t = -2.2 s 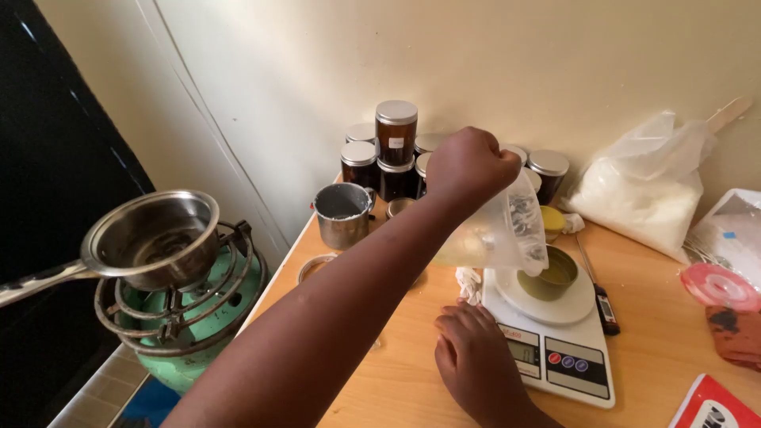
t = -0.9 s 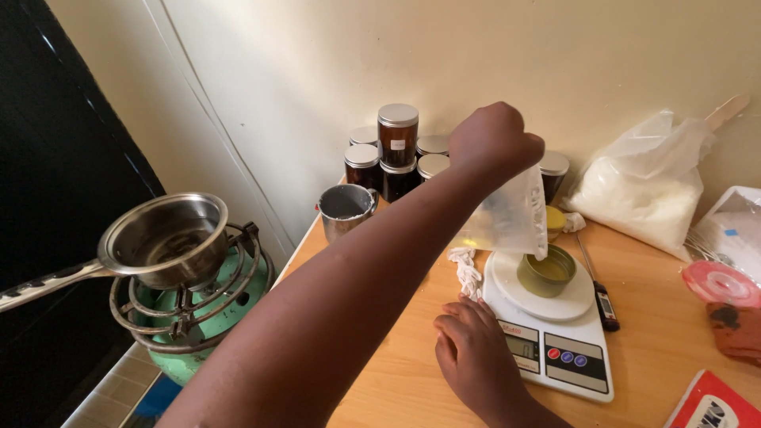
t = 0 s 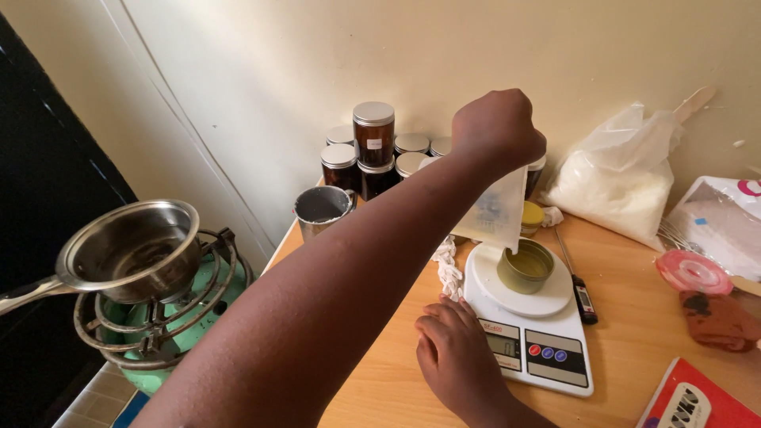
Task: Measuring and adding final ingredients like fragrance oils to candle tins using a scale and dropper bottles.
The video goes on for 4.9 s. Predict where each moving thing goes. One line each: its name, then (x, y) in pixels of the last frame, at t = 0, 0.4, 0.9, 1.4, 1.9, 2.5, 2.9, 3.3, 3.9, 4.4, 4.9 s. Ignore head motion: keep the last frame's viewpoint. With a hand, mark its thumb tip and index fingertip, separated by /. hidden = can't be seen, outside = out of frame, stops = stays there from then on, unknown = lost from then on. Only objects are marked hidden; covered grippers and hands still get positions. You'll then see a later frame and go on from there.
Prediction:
clear plastic measuring jug: (490, 208) (493, 204) (499, 201) (509, 199) (510, 192) (516, 174) (532, 166) (542, 159) (540, 159) (533, 158) (530, 157)
left hand: (512, 144)/(513, 134) (518, 141)/(521, 129) (532, 137)/(539, 132) (543, 141)/(555, 132) (573, 144)/(579, 144) (610, 170)/(610, 175) (636, 190)/(635, 199) (643, 203)/(636, 214) (641, 212)/(631, 222) (629, 206)/(623, 219) (623, 203)/(618, 216)

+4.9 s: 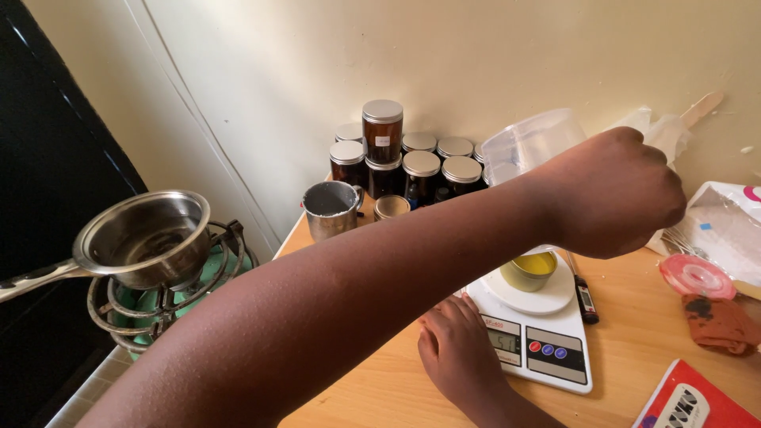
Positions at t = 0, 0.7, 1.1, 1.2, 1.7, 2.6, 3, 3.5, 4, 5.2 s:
clear plastic measuring jug: (537, 157) (539, 154) (543, 151) (543, 151) (556, 144) (589, 139) (557, 141) (494, 223) (459, 224) (247, 212)
left hand: (627, 203)/(622, 216) (628, 198)/(627, 208) (635, 197)/(632, 208) (635, 198)/(633, 210) (654, 197)/(654, 210) (687, 206)/(695, 227) (661, 200)/(650, 206) (526, 162)/(506, 183) (409, 175)/(393, 191) (195, 225)/(189, 253)

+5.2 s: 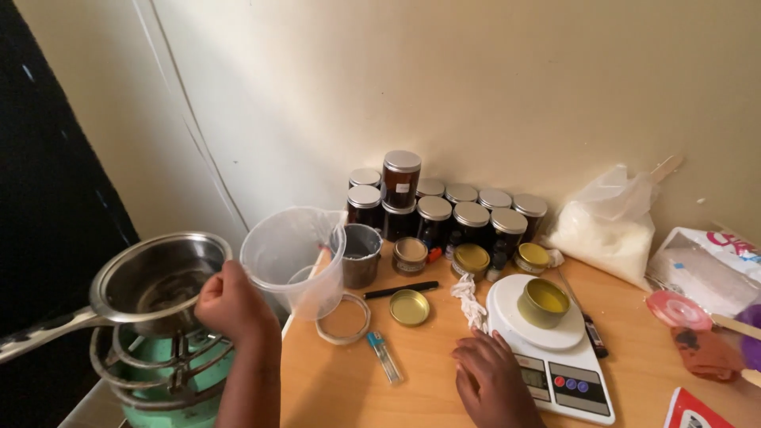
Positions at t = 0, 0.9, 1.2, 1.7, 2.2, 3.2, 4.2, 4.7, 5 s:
clear plastic measuring jug: (297, 262) (294, 280) (312, 288) (318, 281) stops
gold tin lid: (409, 307) (409, 307) (409, 307) (409, 307) (422, 311) (417, 318) (412, 322) (427, 333) (400, 329)
crumpled white tissue: (468, 301) (468, 301) (468, 301) (468, 301) (468, 301) (468, 288) (464, 333) (455, 336) (426, 333)
thin roll of tape: (344, 319) (395, 353) (401, 355) (415, 369) stops
clear lighter with blue top: (384, 357) (422, 379) (436, 388) (444, 408) stops
left hand: (234, 273)/(232, 302) (239, 277)/(237, 309) (257, 279)/(257, 306) (282, 280)/(264, 273) (399, 297)/(401, 280) (396, 299)/(417, 290) (393, 303)/(418, 289) (410, 298)/(419, 297) (369, 284)/(414, 287)
right hand: (463, 369)/(452, 358) (416, 389)/(411, 378) (429, 388)/(425, 362) (454, 350)/(441, 338) (431, 333)/(426, 324) (466, 324)/(455, 314) (463, 331)/(467, 311) (436, 344)/(443, 327) (414, 367)/(413, 336)

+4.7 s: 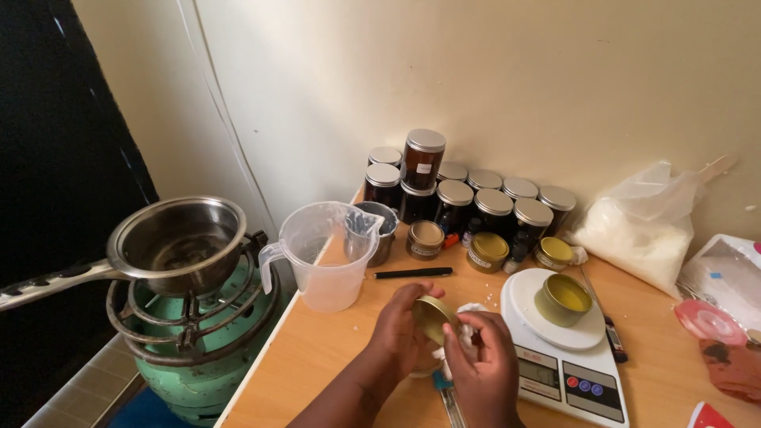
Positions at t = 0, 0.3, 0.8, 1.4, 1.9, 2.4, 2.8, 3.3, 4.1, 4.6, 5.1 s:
gold tin lid: (435, 321) (407, 314) (419, 312) (419, 322) (418, 322) (419, 320) (423, 327) (428, 330) (410, 317) (427, 338) (413, 324)
crumpled white tissue: (465, 327) (435, 321) (402, 301) (452, 276) (465, 302) (467, 308) (452, 296) (473, 290) (476, 293) (459, 296) (489, 324)
left hand: (421, 283)/(431, 283) (380, 264)/(427, 273) (386, 266)/(447, 266) (384, 265)/(461, 273) (381, 263)/(451, 270) (383, 262)/(452, 268) (391, 265)/(465, 284) (400, 270)/(474, 286) (375, 264)/(451, 267) (398, 271)/(473, 295) (375, 266)/(449, 269)
right hand: (445, 333)/(454, 316) (420, 354)/(422, 322) (404, 367)/(397, 327) (448, 335)/(451, 288) (485, 321)/(501, 299) (493, 330)/(478, 310) (454, 320)/(451, 295) (492, 309)/(478, 283) (485, 307)/(480, 285) (476, 308)/(464, 287) (493, 305)/(494, 300)

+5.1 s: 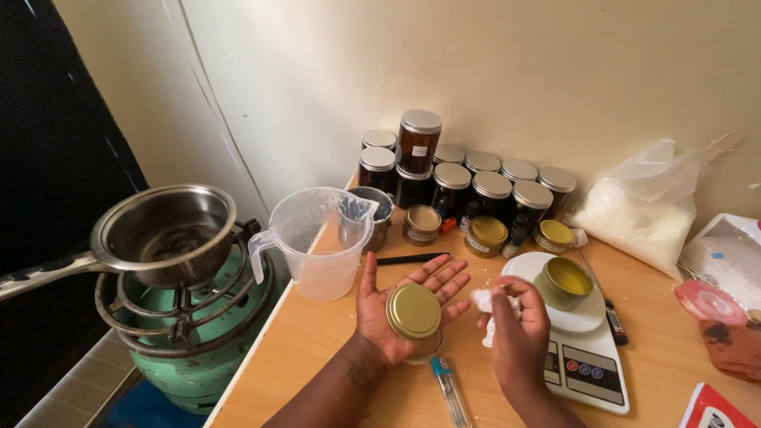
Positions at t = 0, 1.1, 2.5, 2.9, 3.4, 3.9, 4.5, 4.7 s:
gold tin lid: (413, 310) (426, 303) (430, 302) (438, 300) (432, 298) (442, 299) (636, 234) (618, 250)
crumpled white tissue: (490, 309) (439, 309) (441, 301) (428, 319) (478, 294) (484, 296) (491, 299) (491, 299)
left hand: (372, 253)/(449, 254) (416, 267)/(444, 275) (427, 270)/(444, 265) (429, 268)/(450, 267) (419, 264)/(440, 260) (423, 260)/(451, 257) (466, 312)/(451, 250) (466, 306)/(459, 274)
right hand: (494, 291)/(495, 285) (445, 315)/(443, 295) (450, 310)/(445, 289) (424, 336)/(432, 315) (477, 304)/(477, 278) (442, 326)/(462, 272) (653, 237)/(641, 215) (615, 263)/(616, 232)

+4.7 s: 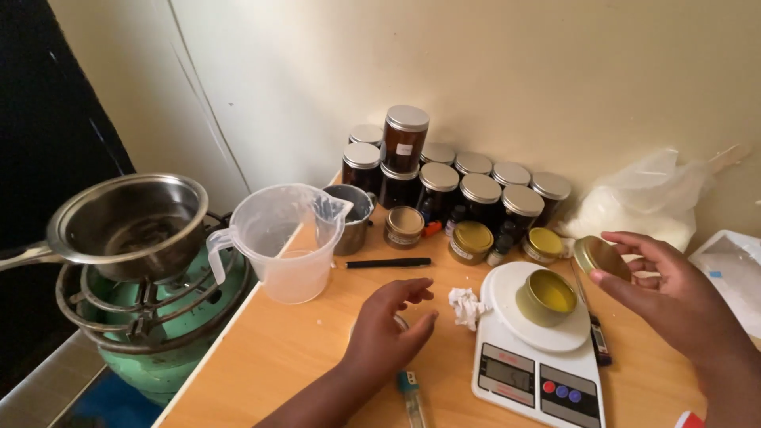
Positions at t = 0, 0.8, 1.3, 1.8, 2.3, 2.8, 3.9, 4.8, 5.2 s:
gold tin lid: (602, 262) (558, 284) (555, 288) (555, 288) (555, 289) (541, 286) hidden hidden hidden
left hand: (434, 314)/(431, 279) (439, 329)/(448, 310) (439, 328)/(449, 312) (440, 328)/(449, 312) (440, 327)/(449, 312) (436, 325)/(447, 311) (431, 314)/(439, 305) stops
right hand: (597, 275)/(601, 242) (556, 301)/(551, 264) (552, 305)/(549, 266) (551, 308)/(549, 266) (551, 308)/(541, 271) (530, 265)/(541, 241) (497, 260)/(526, 277) (493, 263)/(527, 270) (492, 264)/(523, 269)

